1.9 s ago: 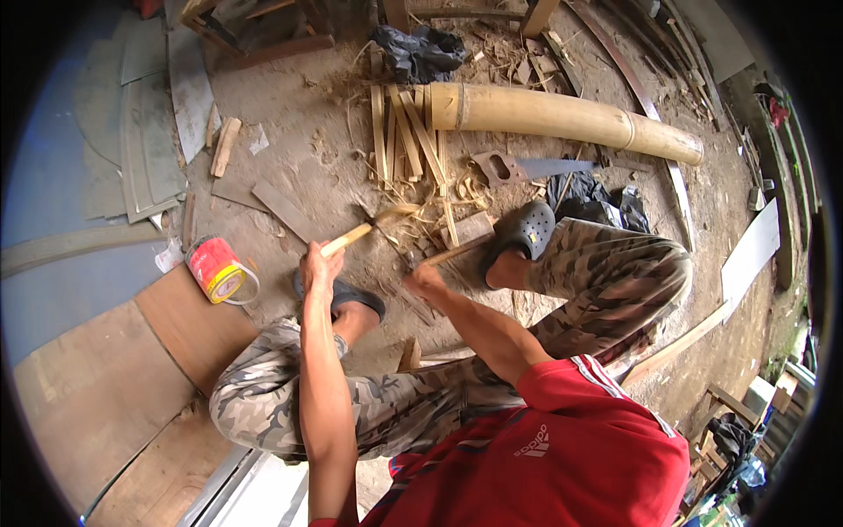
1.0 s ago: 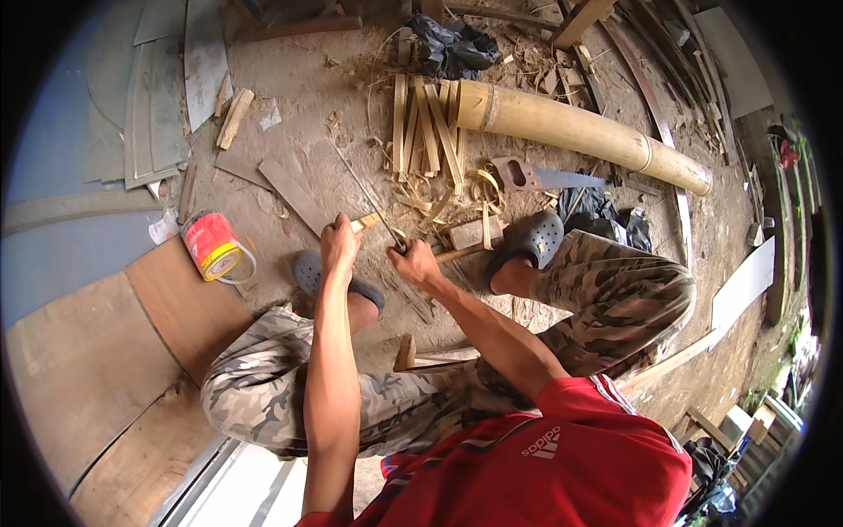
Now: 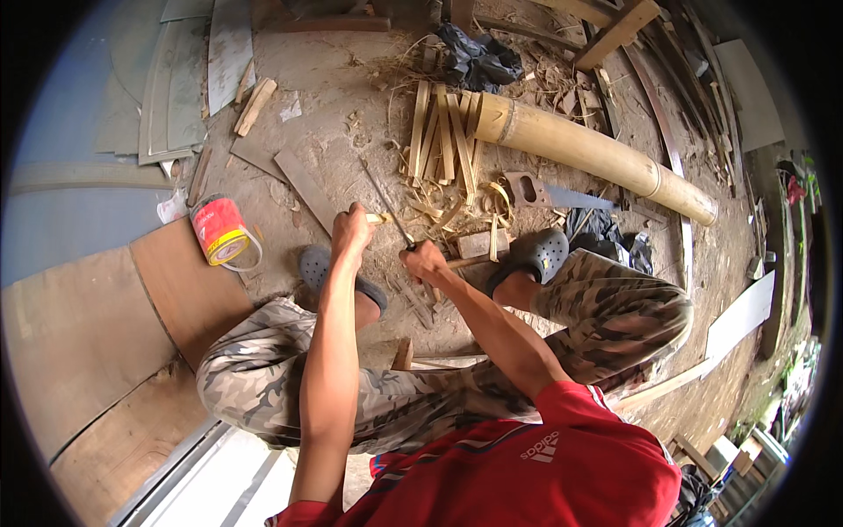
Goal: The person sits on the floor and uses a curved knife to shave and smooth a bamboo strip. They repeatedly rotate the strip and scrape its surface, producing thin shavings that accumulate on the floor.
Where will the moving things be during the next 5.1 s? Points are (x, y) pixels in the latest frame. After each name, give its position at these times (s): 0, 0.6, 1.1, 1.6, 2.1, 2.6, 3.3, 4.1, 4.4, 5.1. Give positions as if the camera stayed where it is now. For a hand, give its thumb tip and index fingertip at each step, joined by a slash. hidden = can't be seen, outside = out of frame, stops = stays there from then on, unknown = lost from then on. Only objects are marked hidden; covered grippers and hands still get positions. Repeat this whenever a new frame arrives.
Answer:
long curved knife: (391, 213) (398, 217) (385, 221) (388, 242) (380, 232) (397, 218) (384, 221) (385, 212) (388, 220) (390, 232)
left hand: (356, 205)/(363, 218) (354, 204)/(360, 217) (354, 215)/(357, 224) (350, 222)/(354, 225) (347, 218)/(349, 217) (313, 196)/(351, 203) (330, 199)/(363, 217) (314, 211)/(345, 227) stops

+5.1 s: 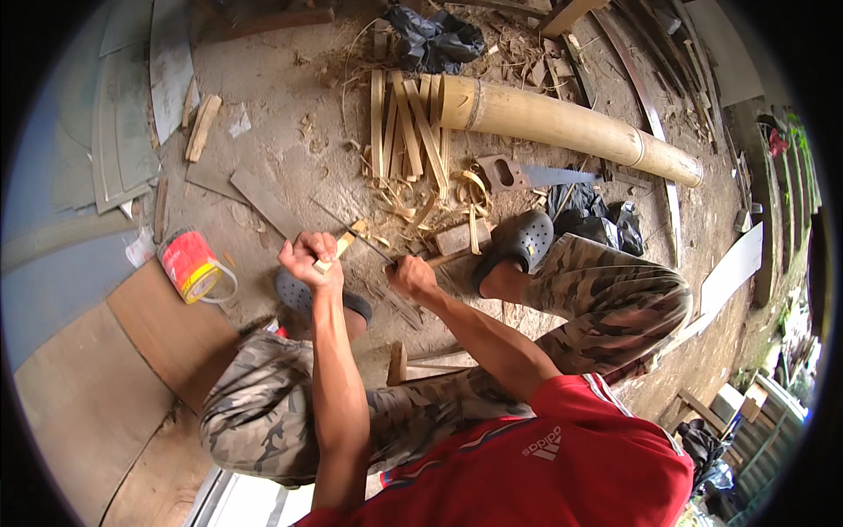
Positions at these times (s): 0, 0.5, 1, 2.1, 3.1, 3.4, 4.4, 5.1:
long curved knife: (361, 237) (357, 241) (366, 239) (366, 232) (365, 230) (363, 229) (343, 244) (357, 236)
left hand: (280, 238)/(313, 250) (265, 248)/(296, 255) (282, 241)/(315, 251) (277, 235)/(314, 239) (290, 224)/(325, 229) (287, 232)/(322, 239) (270, 245)/(301, 254) (265, 237)/(298, 243)

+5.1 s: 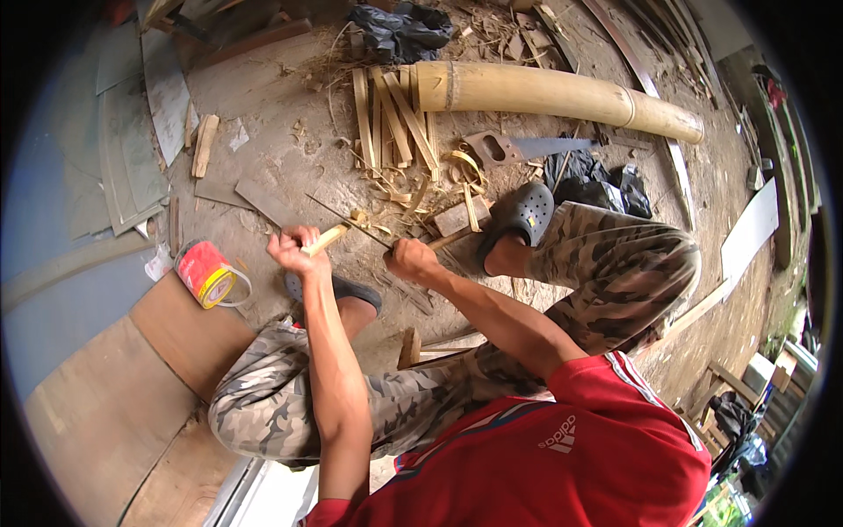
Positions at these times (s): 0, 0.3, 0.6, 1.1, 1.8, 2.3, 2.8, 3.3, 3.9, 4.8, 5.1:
long curved knife: (361, 228) (361, 215) (372, 219) (375, 225) (377, 232) (354, 235) (381, 233) (381, 231) (382, 227) (362, 129) (293, 103)
pale bamboo strip: (325, 238) (332, 223) (336, 220) (351, 221) (342, 236) (340, 229) (336, 240) (338, 242) (340, 243) (340, 208) (280, 152)
left hand: (269, 235)/(299, 237) (275, 209)/(308, 209) (286, 199)/(318, 202) (306, 205)/(337, 215) (284, 221)/(313, 233) (283, 221)/(311, 232) (277, 240)/(304, 251) (281, 243)/(307, 253) (297, 230)/(312, 252) (339, 244)/(347, 233) (310, 232)/(324, 220)
right hand: (388, 256)/(402, 255) (388, 248)/(398, 249) (396, 245)/(407, 247) (390, 250)/(406, 254) (400, 258)/(412, 264) (390, 259)/(400, 261) (406, 259)/(412, 264) (416, 259)/(419, 260) (404, 253)/(413, 256) (395, 158)/(409, 154) (391, 108)/(415, 96)

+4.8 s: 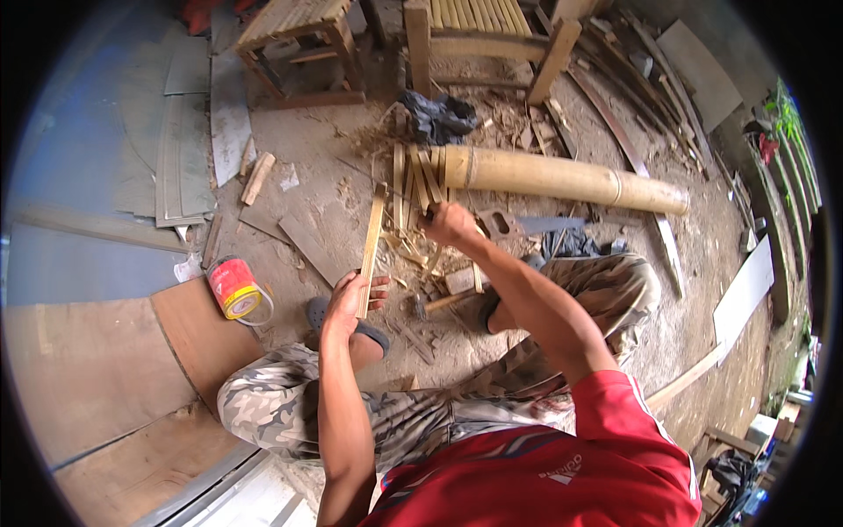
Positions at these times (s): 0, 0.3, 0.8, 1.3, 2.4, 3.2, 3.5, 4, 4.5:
long curved knife: (395, 192) (360, 156) (348, 257) (357, 240) (377, 245) (390, 239) (418, 166) (381, 232) (381, 215)
pale bamboo strip: (370, 250) (346, 186) (376, 196) (379, 213) (393, 238) (396, 242) (388, 241) (387, 237) (399, 241)
left hand: (365, 278)/(372, 272) (355, 247)/(366, 241) (375, 263)/(383, 268) (387, 272)/(392, 256) (395, 278)/(404, 268) (399, 287)/(408, 278) (392, 282)/(401, 276) (395, 282)/(395, 276) (400, 284)/(397, 276)
right hand: (418, 219)/(429, 219) (424, 171)/(440, 165) (419, 247)/(427, 233) (422, 227)/(428, 227) (446, 223)/(451, 225) (451, 207)/(461, 212) (475, 179)/(482, 188) (439, 222)/(447, 227) (443, 229)/(444, 225)

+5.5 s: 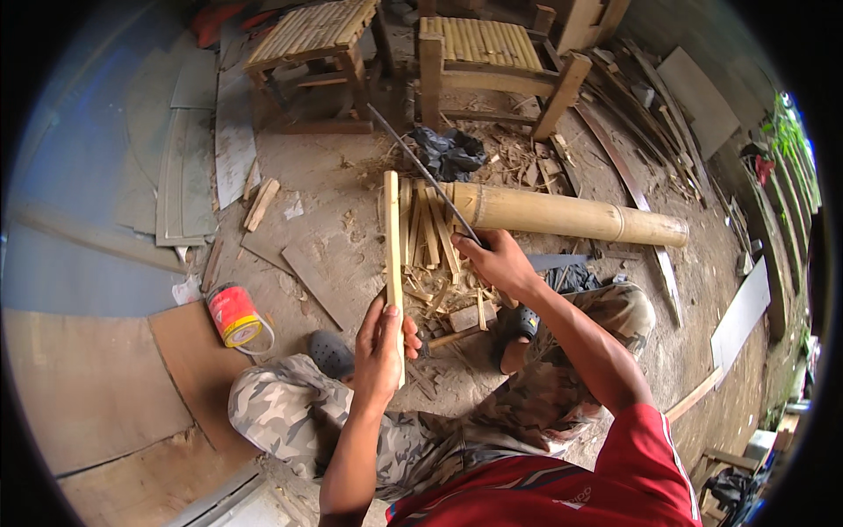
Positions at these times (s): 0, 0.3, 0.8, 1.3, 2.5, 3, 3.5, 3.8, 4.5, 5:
long curved knife: (431, 180) (388, 271) (373, 312) (429, 170) (382, 299) (396, 239) (388, 275) (390, 265) (398, 225) (390, 244)
pale bamboo strip: (394, 270) (400, 256) (398, 269) (411, 270) (409, 282) (405, 294) (398, 281) (404, 287) (404, 284) (391, 286)
left hand: (392, 305)/(409, 310) (417, 320)/(419, 308) (411, 321)/(404, 297) (415, 331)/(410, 308) (403, 325)/(420, 313) (406, 330)/(420, 317) (397, 326)/(403, 315) (403, 331)/(400, 332) (401, 324)/(404, 319) (393, 331)/(399, 328)
right hand: (457, 240)/(468, 256) (449, 282)/(454, 281) (439, 277)/(446, 283) (481, 208)/(487, 218) (456, 269)/(460, 277) (467, 249)/(468, 253) (459, 260)/(458, 262) (459, 259)/(463, 260) (459, 235)/(460, 233) (453, 232)/(453, 242)

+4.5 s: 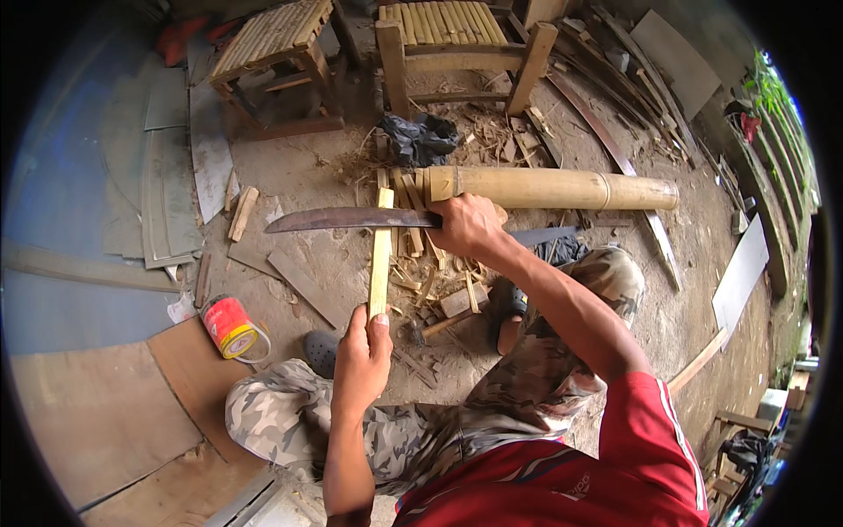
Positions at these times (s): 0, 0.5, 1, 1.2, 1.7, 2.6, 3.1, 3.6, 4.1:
long curved knife: (369, 217) (364, 237) (336, 305) (341, 281) (342, 290) (395, 167) (351, 224) (354, 282) (354, 310)
pale bamboo strip: (379, 277) (365, 280) (353, 279) (353, 283) (355, 277) (365, 283) (285, 287) (300, 326) (310, 350)
left hand: (379, 318)/(384, 311) (371, 325)/(380, 322) (360, 316)/(375, 313) (360, 315)/(374, 314) (366, 309)/(377, 306) (367, 318)/(382, 314) (322, 299)/(314, 286) (222, 354)/(233, 328) (203, 318)/(229, 317)
right hand: (432, 220)/(434, 217) (426, 217)/(428, 227) (412, 284)/(413, 282) (411, 274)/(411, 269) (411, 276)/(410, 272) (445, 196)/(456, 207) (377, 297)/(392, 280) (384, 334)/(396, 334) (388, 354)/(402, 370)

